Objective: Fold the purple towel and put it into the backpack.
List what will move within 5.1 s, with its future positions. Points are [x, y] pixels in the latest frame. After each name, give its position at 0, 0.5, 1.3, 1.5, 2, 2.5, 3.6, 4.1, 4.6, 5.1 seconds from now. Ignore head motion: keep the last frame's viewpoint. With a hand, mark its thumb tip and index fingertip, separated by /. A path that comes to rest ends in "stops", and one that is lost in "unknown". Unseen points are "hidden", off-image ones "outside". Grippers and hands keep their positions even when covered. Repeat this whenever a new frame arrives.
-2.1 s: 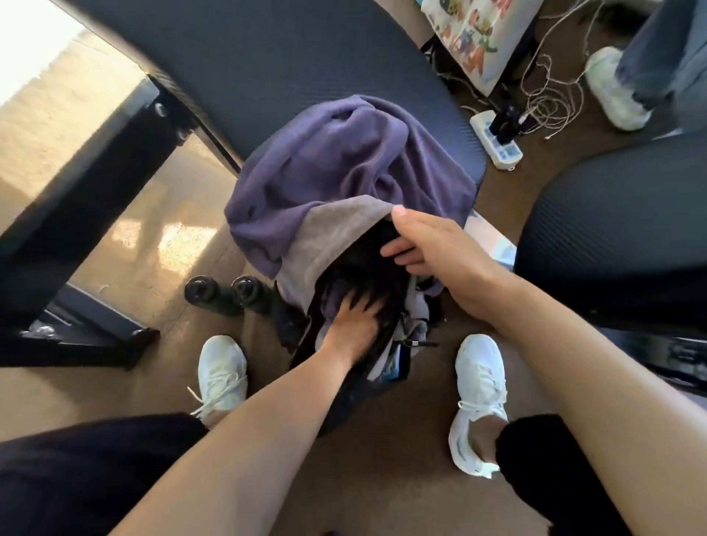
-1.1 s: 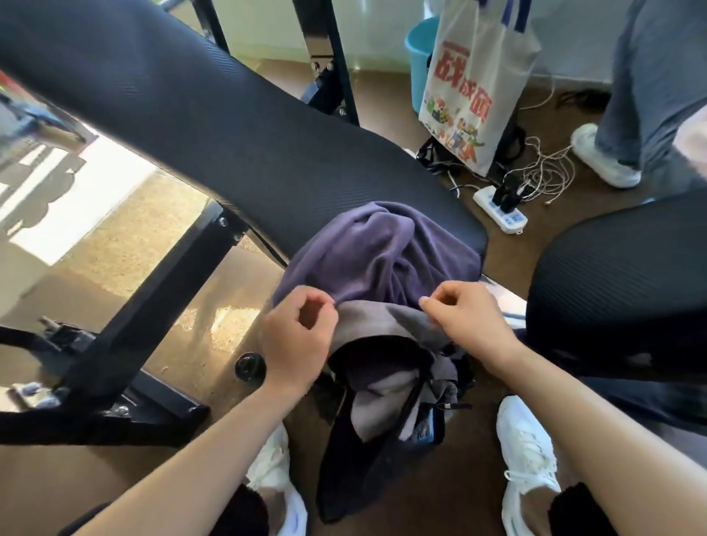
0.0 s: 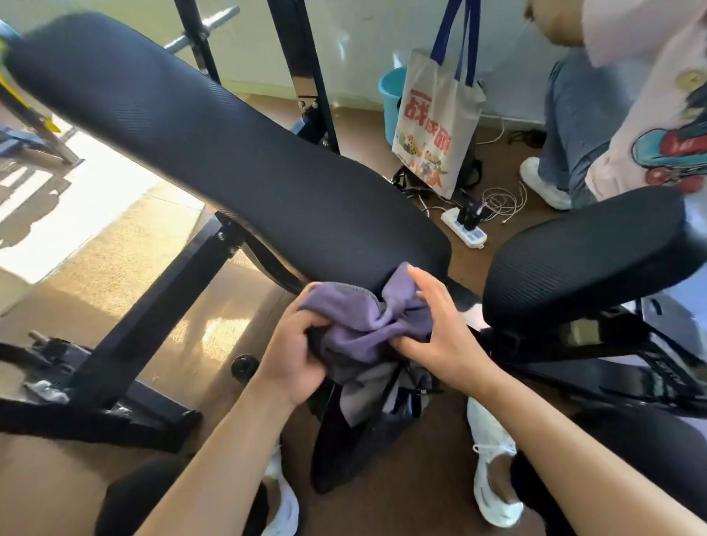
purple towel: [368, 318] outside outside outside outside outside outside [357, 516] outside [356, 524]
left hand: [337, 317]/[351, 300] [320, 467]/[336, 446] [271, 464]/[280, 447] [227, 456]/[237, 449] [338, 510]/[351, 513] outside [299, 463]/[310, 468] [249, 444]/[260, 428] outside/[376, 527] [318, 465]/[312, 516]
right hand: [391, 337]/[405, 271] [403, 534]/[400, 520] outside outside outside/[365, 513] [391, 515]/[391, 517] [462, 488]/[450, 469] [476, 490]/[455, 465] [396, 528]/[388, 502] [436, 439]/[417, 416]

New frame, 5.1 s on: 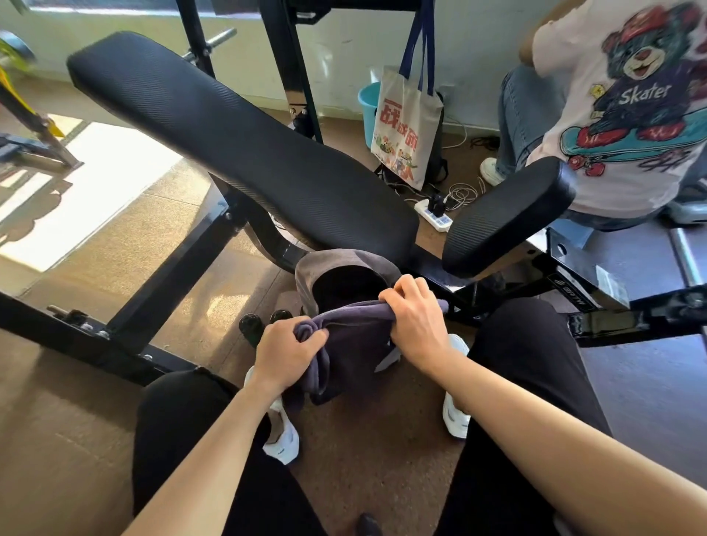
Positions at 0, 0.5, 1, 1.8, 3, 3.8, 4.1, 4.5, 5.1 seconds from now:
purple towel: [348, 348] [349, 348] [356, 364] [366, 393] [367, 363] [365, 384] [376, 354] [395, 340] [418, 343]
left hand: [322, 330]/[321, 346] [296, 317]/[295, 319] [308, 316]/[306, 332] [358, 374]/[356, 372] [357, 347]/[370, 332] [352, 352]/[353, 348] [373, 366]/[378, 345] [401, 338]/[390, 324] [399, 350]/[397, 357]
right hand: [400, 317]/[387, 302] [400, 305]/[410, 330] [412, 311]/[405, 317] [377, 345]/[379, 346] [367, 342]/[366, 341] [380, 322]/[378, 326] [386, 315]/[384, 319] [397, 316]/[400, 317] [418, 302]/[421, 303]

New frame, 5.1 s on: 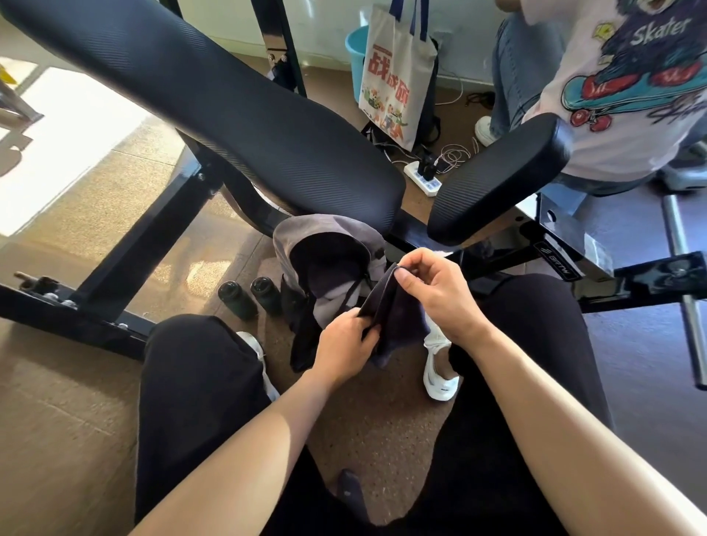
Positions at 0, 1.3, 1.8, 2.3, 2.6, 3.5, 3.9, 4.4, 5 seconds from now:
purple towel: [394, 315] [351, 326] [345, 339] [342, 340] [358, 342] [367, 331] [377, 319] [394, 330] [401, 315]
left hand: [377, 322]/[374, 328] [269, 291]/[264, 287] [317, 302]/[327, 321] [341, 312]/[350, 315] [350, 324]/[354, 313] [363, 333]/[363, 320] [358, 320]/[363, 314] [391, 319]/[386, 306] [346, 363]/[353, 362]
right hand: [395, 273]/[398, 274] [436, 255]/[438, 260] [378, 288]/[385, 295] [351, 326]/[346, 298] [354, 314]/[349, 304] [370, 292]/[367, 292] [386, 295]/[382, 288] [391, 314]/[386, 305] [451, 268]/[452, 269]

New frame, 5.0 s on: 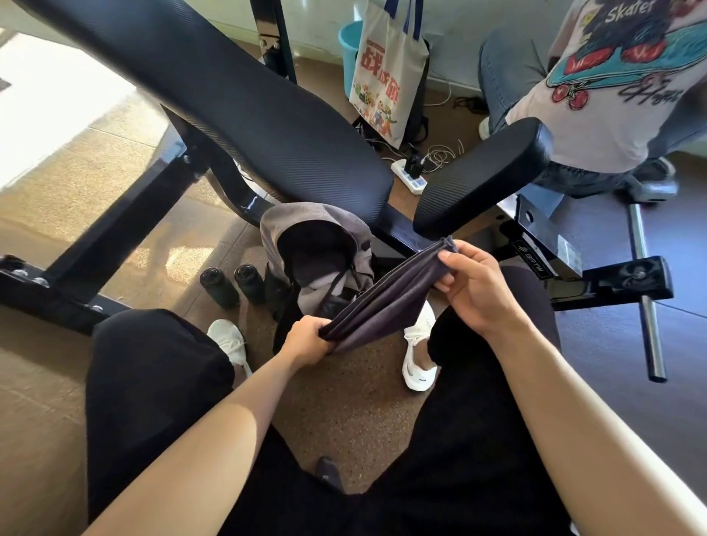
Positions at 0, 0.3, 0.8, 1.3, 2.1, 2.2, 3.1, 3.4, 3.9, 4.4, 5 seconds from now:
purple towel: [387, 301] [378, 305] [381, 312] [382, 310] [405, 305] [403, 305] [398, 304] [400, 299] [379, 284] [337, 273] [330, 292]
left hand: [331, 348]/[338, 347] [350, 325]/[321, 347] [379, 318]/[384, 303] [366, 387]/[362, 380] [356, 361]/[353, 364] [361, 359]/[352, 355] [377, 370]/[363, 324] [366, 357]/[362, 332] [320, 327]/[311, 323] [261, 284]/[258, 286] [244, 271]/[257, 279]
right hand: [437, 255]/[438, 256] [423, 269]/[421, 265] [398, 288]/[390, 281] [413, 269]/[407, 264] [441, 274]/[437, 270] [438, 276]/[434, 272] [432, 268]/[430, 268] [439, 259]/[434, 255] [446, 230]/[443, 225] [417, 240]/[411, 240] [400, 244]/[396, 252]

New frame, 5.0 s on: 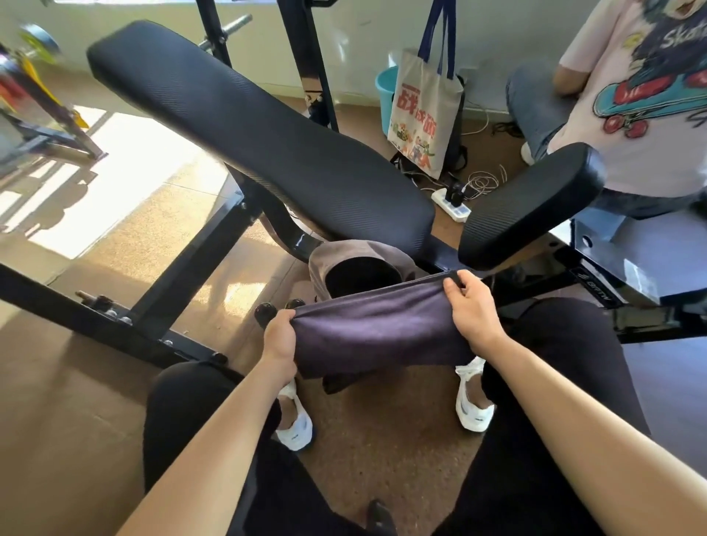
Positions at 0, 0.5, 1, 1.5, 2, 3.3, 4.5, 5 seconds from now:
purple towel: [378, 328] [376, 330] [377, 329] [375, 321] [382, 306] [395, 324] [386, 312] [379, 369]
left hand: [296, 309]/[309, 316] [288, 302]/[295, 295] [321, 304]/[312, 302] [369, 293]/[377, 300] [341, 288]/[332, 279] [361, 295]/[362, 294] [350, 310]/[363, 305] [390, 366]/[391, 356]
right hand: [447, 279]/[443, 286] [443, 285]/[440, 296] [429, 283]/[425, 296] [384, 303]/[376, 297] [408, 288]/[400, 278] [423, 275]/[411, 285] [421, 308]/[402, 300] [420, 360]/[405, 362]

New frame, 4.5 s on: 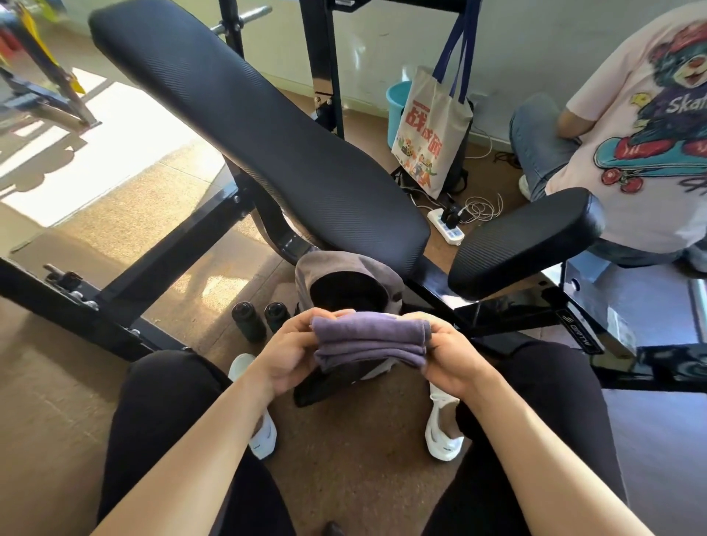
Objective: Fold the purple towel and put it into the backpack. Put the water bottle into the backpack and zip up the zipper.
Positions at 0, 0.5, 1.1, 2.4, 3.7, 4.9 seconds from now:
purple towel: [370, 339] [356, 398] [331, 312] hidden [328, 291] hidden
gray and black backpack: [348, 298] [348, 298] [339, 291] [338, 270] [323, 285] [346, 310]
dark water bottle: [277, 317] [277, 317] [277, 317] [277, 317] [281, 312] [275, 288]
left hand: [332, 330]/[347, 327] [367, 395]/[369, 382] [329, 324]/[321, 311] [369, 331]/[357, 312] [281, 321]/[273, 290] [275, 283]/[261, 275]
right hand: [407, 336]/[387, 326] [398, 390]/[383, 393] [354, 272]/[358, 262] [357, 234]/[348, 239] [337, 261]/[340, 267] [306, 297]/[320, 306]

